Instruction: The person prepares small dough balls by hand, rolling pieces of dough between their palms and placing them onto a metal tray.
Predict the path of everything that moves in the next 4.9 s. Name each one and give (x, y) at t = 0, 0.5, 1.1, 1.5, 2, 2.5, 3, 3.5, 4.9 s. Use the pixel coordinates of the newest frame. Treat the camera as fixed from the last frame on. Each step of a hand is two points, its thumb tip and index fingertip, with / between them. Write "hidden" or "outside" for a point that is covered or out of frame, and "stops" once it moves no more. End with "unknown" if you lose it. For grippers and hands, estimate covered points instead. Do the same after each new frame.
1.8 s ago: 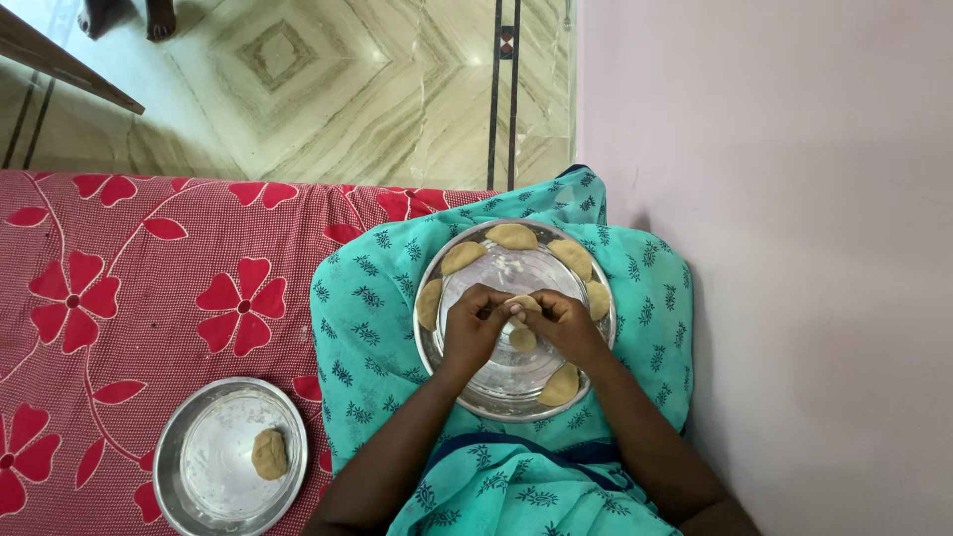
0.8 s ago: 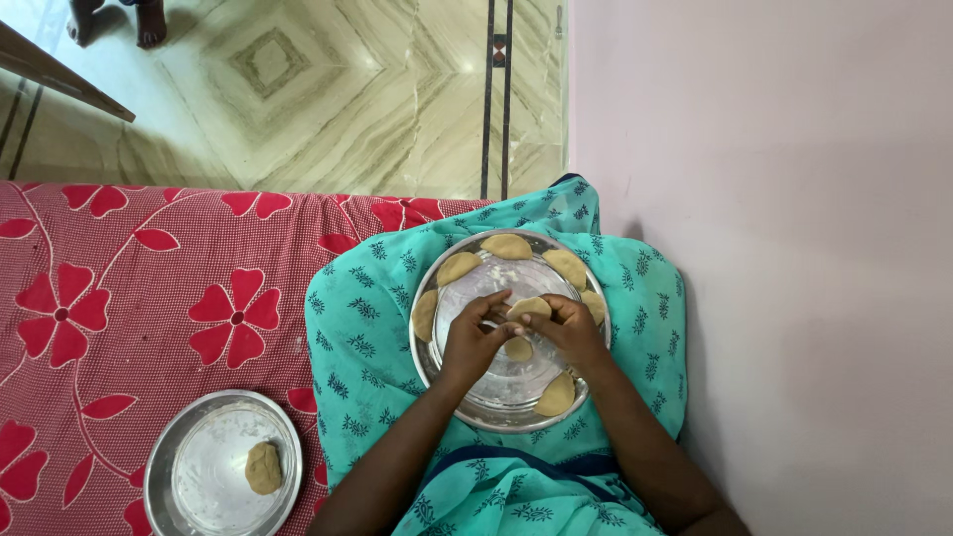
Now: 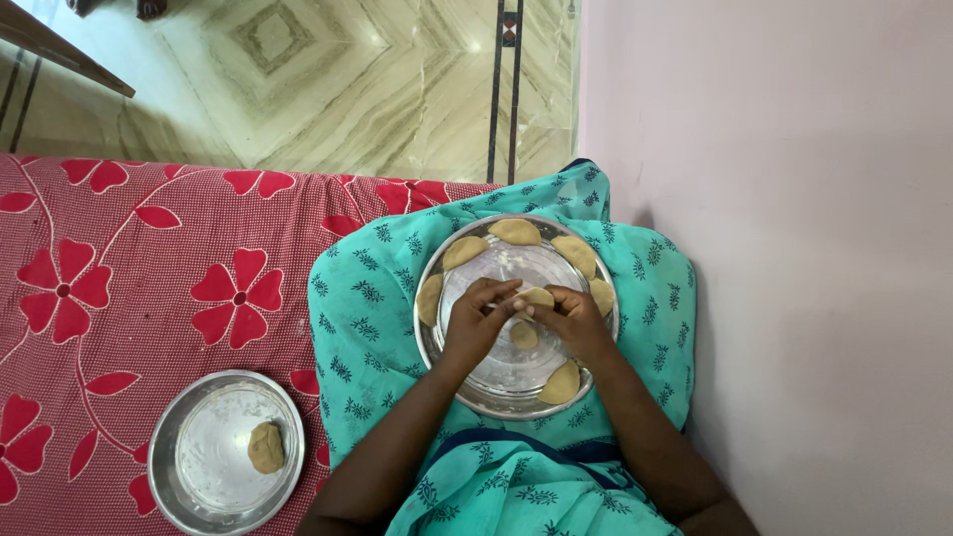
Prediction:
left hand: (520, 303)/(521, 284) (519, 306)/(520, 286) (511, 292)/(518, 275) (518, 303)/(521, 297) (515, 298)/(517, 300) (520, 304)/(514, 302) (519, 308)/(513, 274) (520, 307)/(515, 305) (526, 307)/(516, 308)

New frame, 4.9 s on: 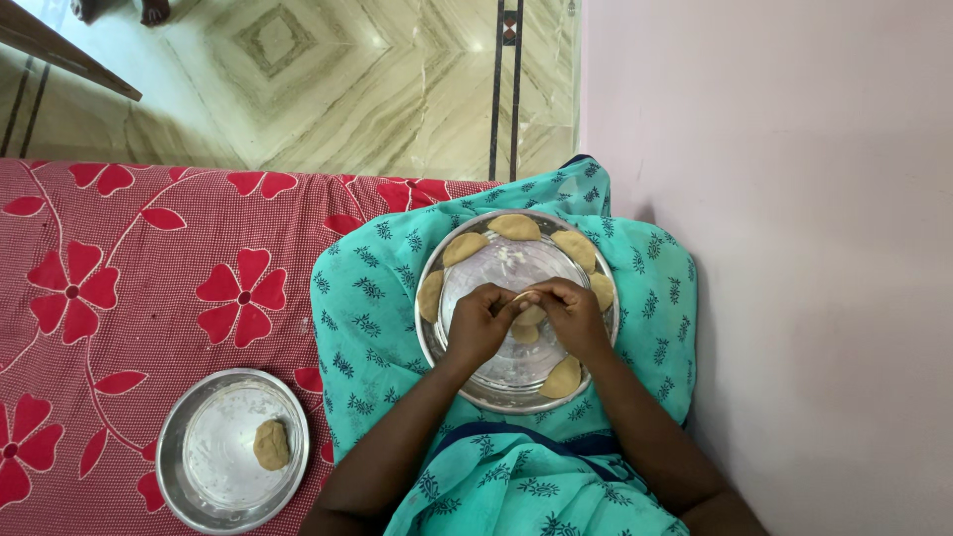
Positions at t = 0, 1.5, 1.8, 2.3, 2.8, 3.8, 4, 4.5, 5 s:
left hand: (527, 305)/(516, 305) (508, 288)/(518, 283) (510, 291)/(509, 291) (519, 297)/(521, 288) (523, 302)/(519, 277) (519, 300)/(518, 278) (526, 301)/(527, 289) (511, 289)/(511, 285) (512, 292)/(510, 290)
right hand: (532, 298)/(527, 290) (526, 309)/(526, 284) (524, 311)/(521, 291) (534, 309)/(523, 295) (523, 306)/(522, 307) (526, 317)/(520, 306) (527, 317)/(522, 309) (535, 294)/(528, 291) (529, 300)/(523, 299)

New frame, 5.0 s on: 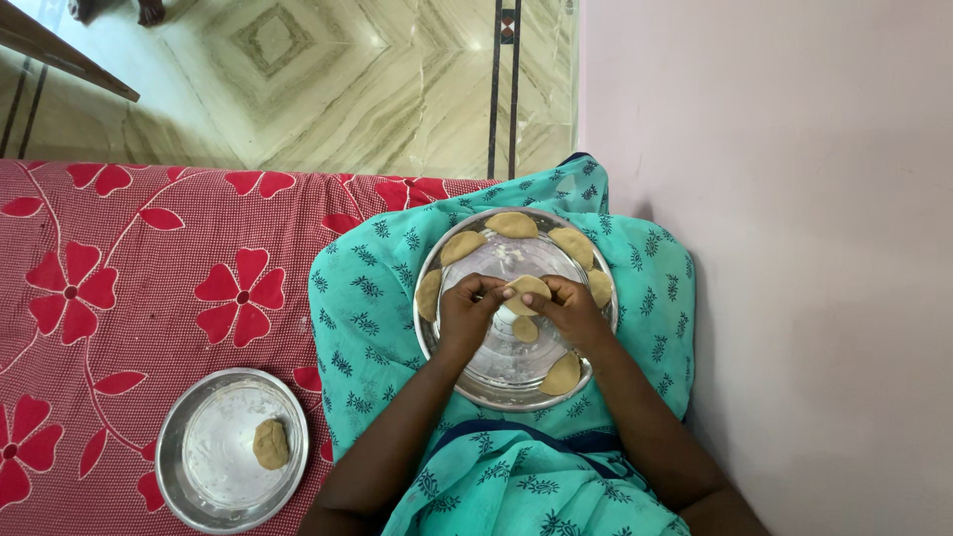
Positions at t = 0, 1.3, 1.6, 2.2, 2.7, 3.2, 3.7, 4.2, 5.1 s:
left hand: (510, 289)/(508, 287) (521, 309)/(516, 276) (517, 297)/(515, 295) (515, 295)/(514, 292) (518, 295)/(516, 295) (516, 294)/(515, 291) (520, 296)/(518, 288) stops

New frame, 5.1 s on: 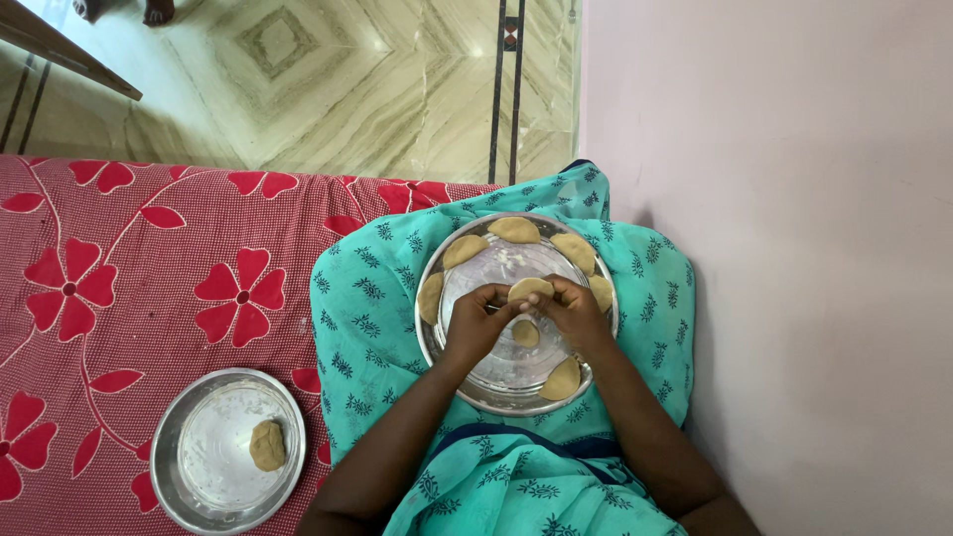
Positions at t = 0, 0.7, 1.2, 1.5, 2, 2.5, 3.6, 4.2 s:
flattened dough disc: (530, 292) (519, 296) (525, 300) (520, 297) (533, 298) (525, 309) stops

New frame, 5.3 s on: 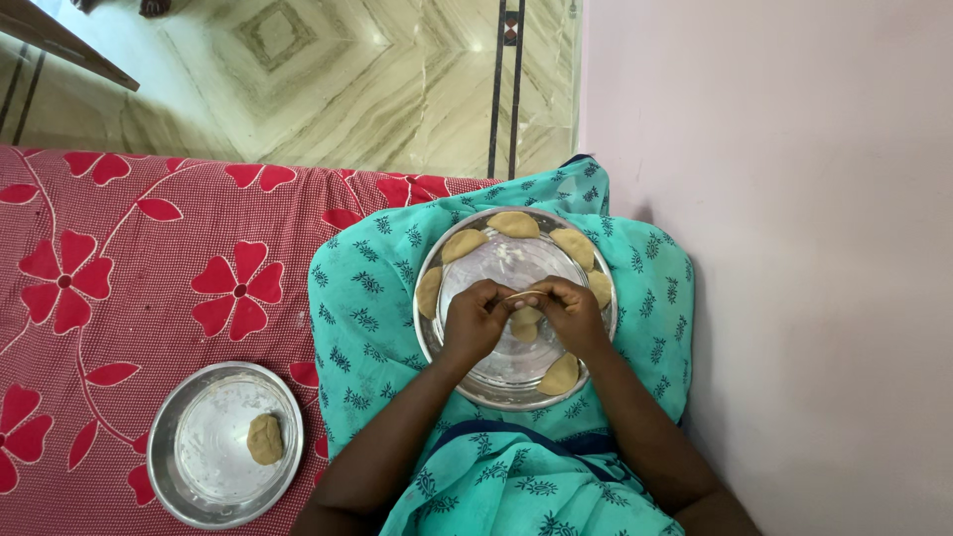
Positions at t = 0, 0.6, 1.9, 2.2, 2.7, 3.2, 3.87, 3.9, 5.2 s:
left hand: (520, 302)/(513, 299) (515, 298)/(512, 296) (519, 297)/(511, 263) (519, 304)/(515, 275) (513, 294)/(515, 293) (517, 299)/(514, 280) (516, 292)/(517, 287) stops
right hand: (530, 298)/(527, 294) (529, 301)/(528, 283) (536, 292)/(535, 265) (528, 297)/(523, 289) (529, 297)/(526, 289) (534, 292)/(529, 290) (537, 291)/(533, 278) (535, 293)/(532, 277) (525, 299)/(516, 296)

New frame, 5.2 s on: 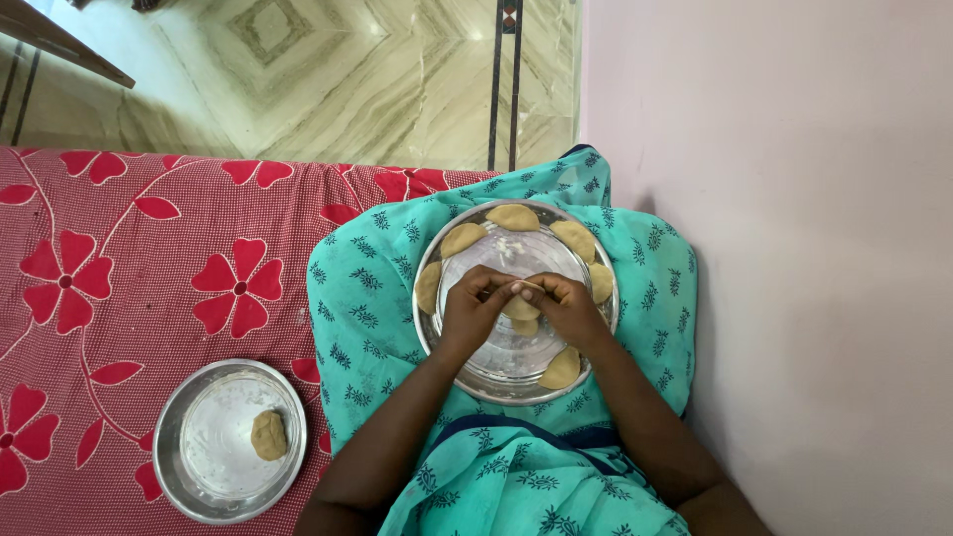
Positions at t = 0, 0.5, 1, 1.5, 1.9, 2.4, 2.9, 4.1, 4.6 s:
right hand: (524, 291)/(515, 289) (529, 292)/(523, 287) (522, 297)/(522, 290) (531, 289)/(526, 286) (530, 289)/(524, 283) stops

